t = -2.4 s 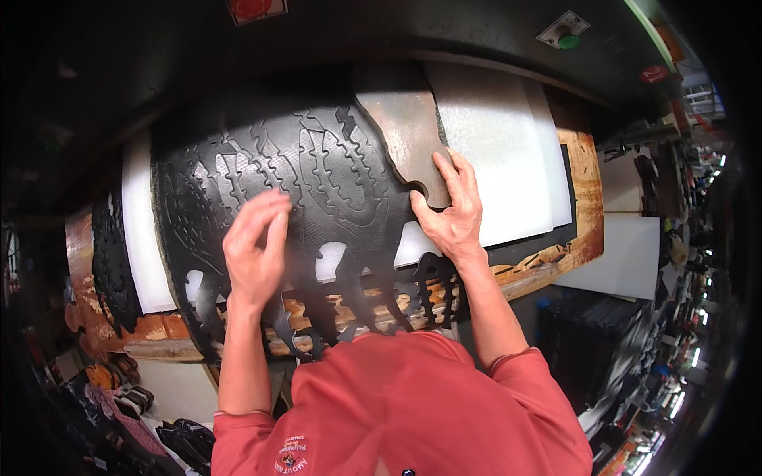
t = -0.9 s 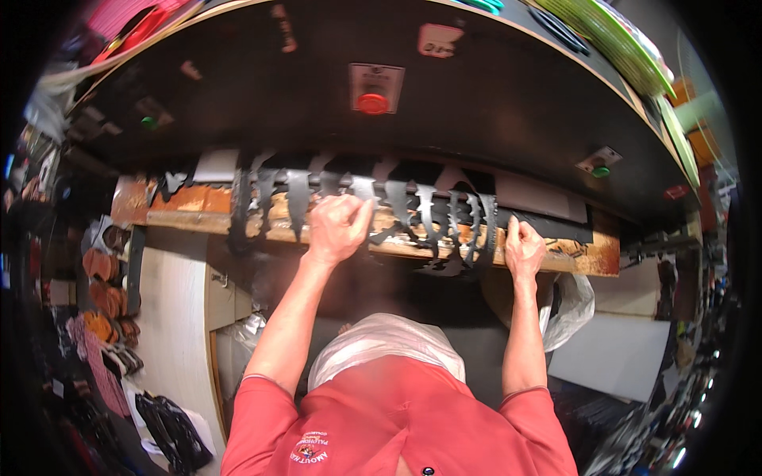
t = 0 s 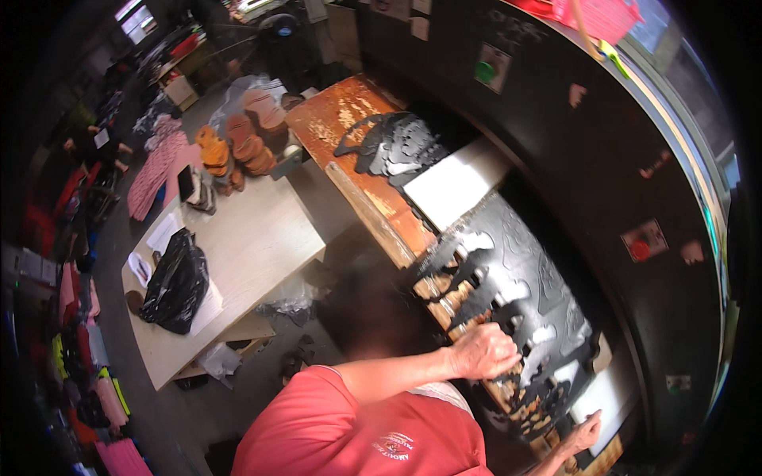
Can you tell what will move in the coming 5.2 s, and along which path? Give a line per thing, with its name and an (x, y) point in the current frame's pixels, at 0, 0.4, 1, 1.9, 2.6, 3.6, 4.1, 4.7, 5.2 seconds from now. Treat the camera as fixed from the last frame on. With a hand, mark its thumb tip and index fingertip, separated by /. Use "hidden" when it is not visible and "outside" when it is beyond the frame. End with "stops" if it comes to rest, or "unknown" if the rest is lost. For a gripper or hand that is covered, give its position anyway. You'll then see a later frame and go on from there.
sole-shaped metal cutting die: (601, 352) (610, 332) (621, 297) (666, 315) (674, 351) (688, 335) stops
bunch of black serrated cut pieces: hidden hidden hidden hidden hidden (633, 291) (659, 296) (651, 294) (658, 316)
left hand: (515, 358)/(500, 358) (519, 365)/(505, 364) (536, 356)/(517, 357) (635, 294)/(635, 275) (636, 302)/(640, 280) (605, 287)/(611, 265) (655, 274)/(651, 269) (647, 300)/(649, 295) (645, 308)/(645, 295)
right hand: (598, 412)/(583, 422) (607, 310)/(629, 310) (610, 312)/(629, 301) (655, 315)/(661, 300) (655, 359)/(673, 349) (635, 284)/(641, 288) (653, 307)/(654, 302) (654, 313)/(670, 303) (661, 322)/(659, 316)

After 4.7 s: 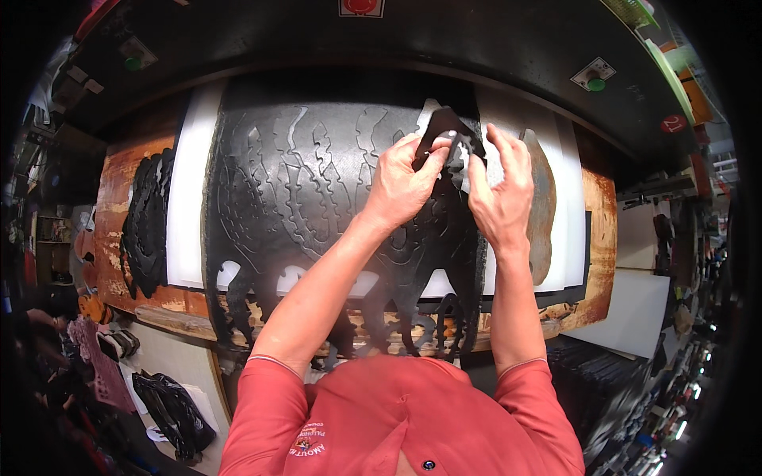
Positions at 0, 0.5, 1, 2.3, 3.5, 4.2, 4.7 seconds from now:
large black die-cut sheet: (339, 214) (339, 214) (339, 214) (339, 214) (353, 230) (303, 244) (303, 244)
bunch of black serrated cut pieces: (450, 140) (488, 151) (516, 162) (474, 153) (583, 207) (413, 155) (246, 198)
left hand: (449, 153)/(451, 142) (458, 160)/(450, 139) (438, 123)/(440, 143) (462, 159)/(441, 142) (385, 119)/(383, 119) (260, 250)/(244, 232) (221, 265)/(207, 255)
right hand: (475, 157)/(492, 126) (498, 156)/(489, 150) (528, 155)/(517, 158) (493, 159)/(491, 149) (618, 195)/(608, 218) (432, 134)/(430, 129) (285, 216)/(241, 208)

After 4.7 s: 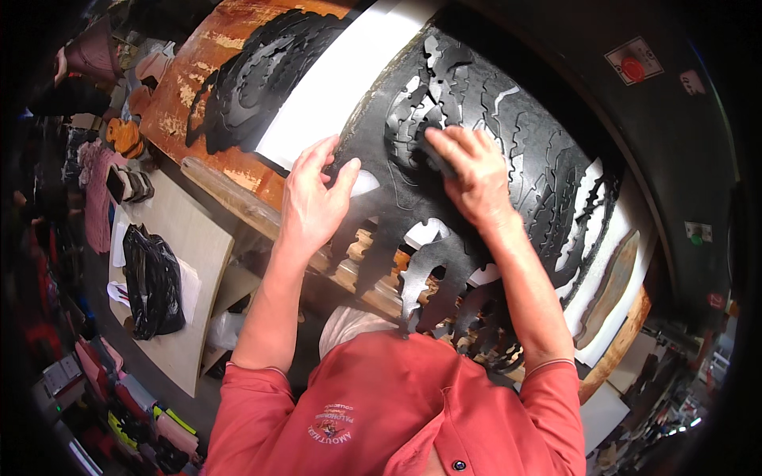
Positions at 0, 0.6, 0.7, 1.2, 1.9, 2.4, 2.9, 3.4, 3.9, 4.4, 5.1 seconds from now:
large black die-cut sheet: (470, 202) (465, 199) (465, 197) (464, 187) (461, 175) (447, 186) stops
bunch of black serrated cut pieces: (431, 119) (433, 121) (432, 120) (425, 128) (437, 123) (459, 131) (466, 118) (461, 120) (461, 121) stops
left hand: (354, 166)/(334, 144) (370, 134)/(376, 137) (367, 131)/(378, 135) (391, 129)/(398, 128) (409, 130)/(421, 122) (417, 130)/(403, 105) (459, 164)/(446, 133) (448, 163)/(443, 147) (442, 165)/(441, 151) (445, 163)/(446, 145) (438, 169)/(441, 150)
right hand: (453, 163)/(427, 126) (439, 175)/(438, 140) (442, 168)/(441, 137) (426, 168)/(423, 150) (422, 150)/(440, 148) (463, 147)/(464, 147) (471, 144)/(463, 144) (468, 147)/(461, 146) (465, 148)/(458, 147) (466, 146)/(458, 144) (445, 153)/(439, 144)

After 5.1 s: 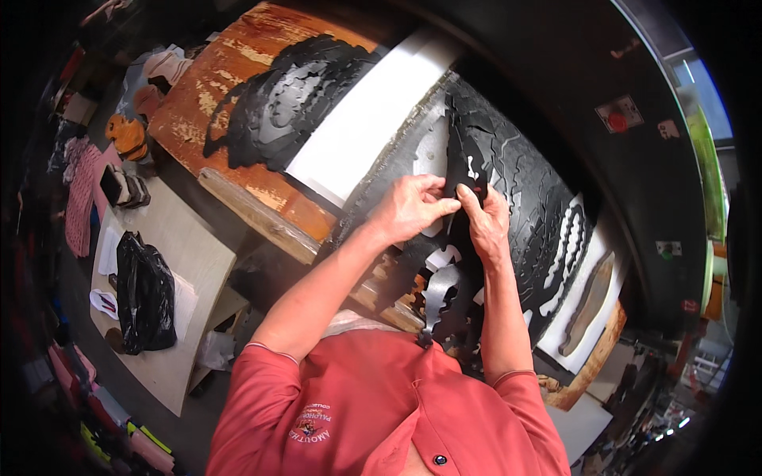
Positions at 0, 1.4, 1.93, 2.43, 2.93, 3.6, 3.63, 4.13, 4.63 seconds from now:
bunch of black serrated cut pieces: (469, 161) (570, 145) (456, 154) (451, 157) (453, 152) (615, 185) (616, 183) (577, 188) (529, 203)
left hand: (453, 205)/(453, 187) (431, 170)/(433, 185) (430, 178)/(438, 174) (434, 183)/(437, 184) (422, 183)/(424, 187) (395, 172)/(399, 173) (394, 171)/(398, 172) (394, 160)/(391, 145) (480, 121)/(473, 131)
right hand: (459, 190)/(453, 183) (581, 157)/(576, 160) (435, 190)/(446, 172) (445, 190)/(448, 182) (475, 172)/(471, 169) (638, 213)/(630, 208) (637, 211)/(629, 207) (604, 221)/(594, 223) (555, 245)/(538, 245)

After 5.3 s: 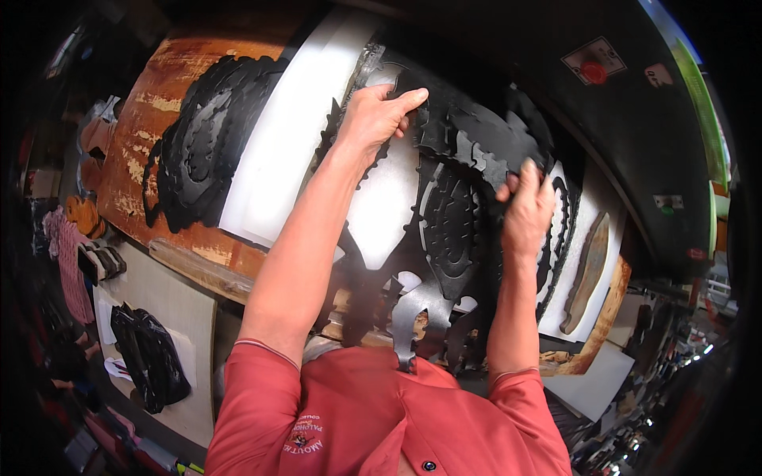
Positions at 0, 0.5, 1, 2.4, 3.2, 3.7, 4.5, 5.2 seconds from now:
large black die-cut sheet: (429, 208) (432, 210) (430, 207) (409, 232) stops
bunch of black serrated cut pieces: (494, 137) (452, 88) (453, 89) (557, 167) (424, 197) (433, 188) (451, 193) (445, 180)
left hand: (423, 95)/(414, 107) (418, 95)/(420, 103) (413, 100)/(416, 114) (366, 190)/(345, 153) (395, 232)/(394, 218) (413, 223)/(405, 200) (452, 247)/(441, 225) (439, 235)/(435, 228)
right hand: (529, 162)/(515, 171) (469, 98)/(466, 109) (470, 96)/(465, 108) (569, 200)/(561, 200) (445, 269)/(443, 245) (447, 253)/(451, 237) (460, 244)/(452, 233) (467, 235)/(466, 215)

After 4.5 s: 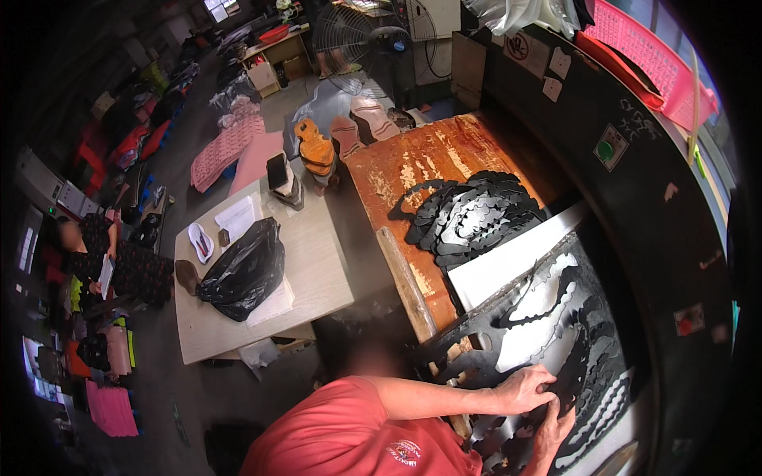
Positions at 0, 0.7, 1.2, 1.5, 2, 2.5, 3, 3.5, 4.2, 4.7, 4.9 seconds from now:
large black die-cut sheet: (542, 369) (542, 369) (542, 369) (546, 365) (553, 376) (554, 378) (531, 381) stops
bunch of black serrated cut pieces: (574, 363) (575, 353) (575, 350) (577, 353) (642, 409) (629, 408) (610, 404) (594, 389) (603, 397) (599, 396) (610, 398)
left hand: (550, 397)/(551, 380) (549, 384)/(547, 379) (550, 380)/(549, 384) (551, 377)/(550, 378) (539, 341)/(537, 344) (541, 347)/(544, 333) (540, 405)/(539, 395) (558, 402)/(557, 399) (558, 413)/(566, 393) (561, 423)/(570, 402) (558, 409)/(567, 395)
right hand: (557, 397)/(555, 388) (561, 396)/(570, 383) (554, 392)/(564, 384) (567, 389)/(568, 388) (638, 429)/(631, 428) (629, 434)/(625, 431) (584, 443)/(594, 434) (558, 431)/(574, 415) (575, 421)/(575, 417) (574, 421)/(569, 419) (590, 425)/(579, 429)

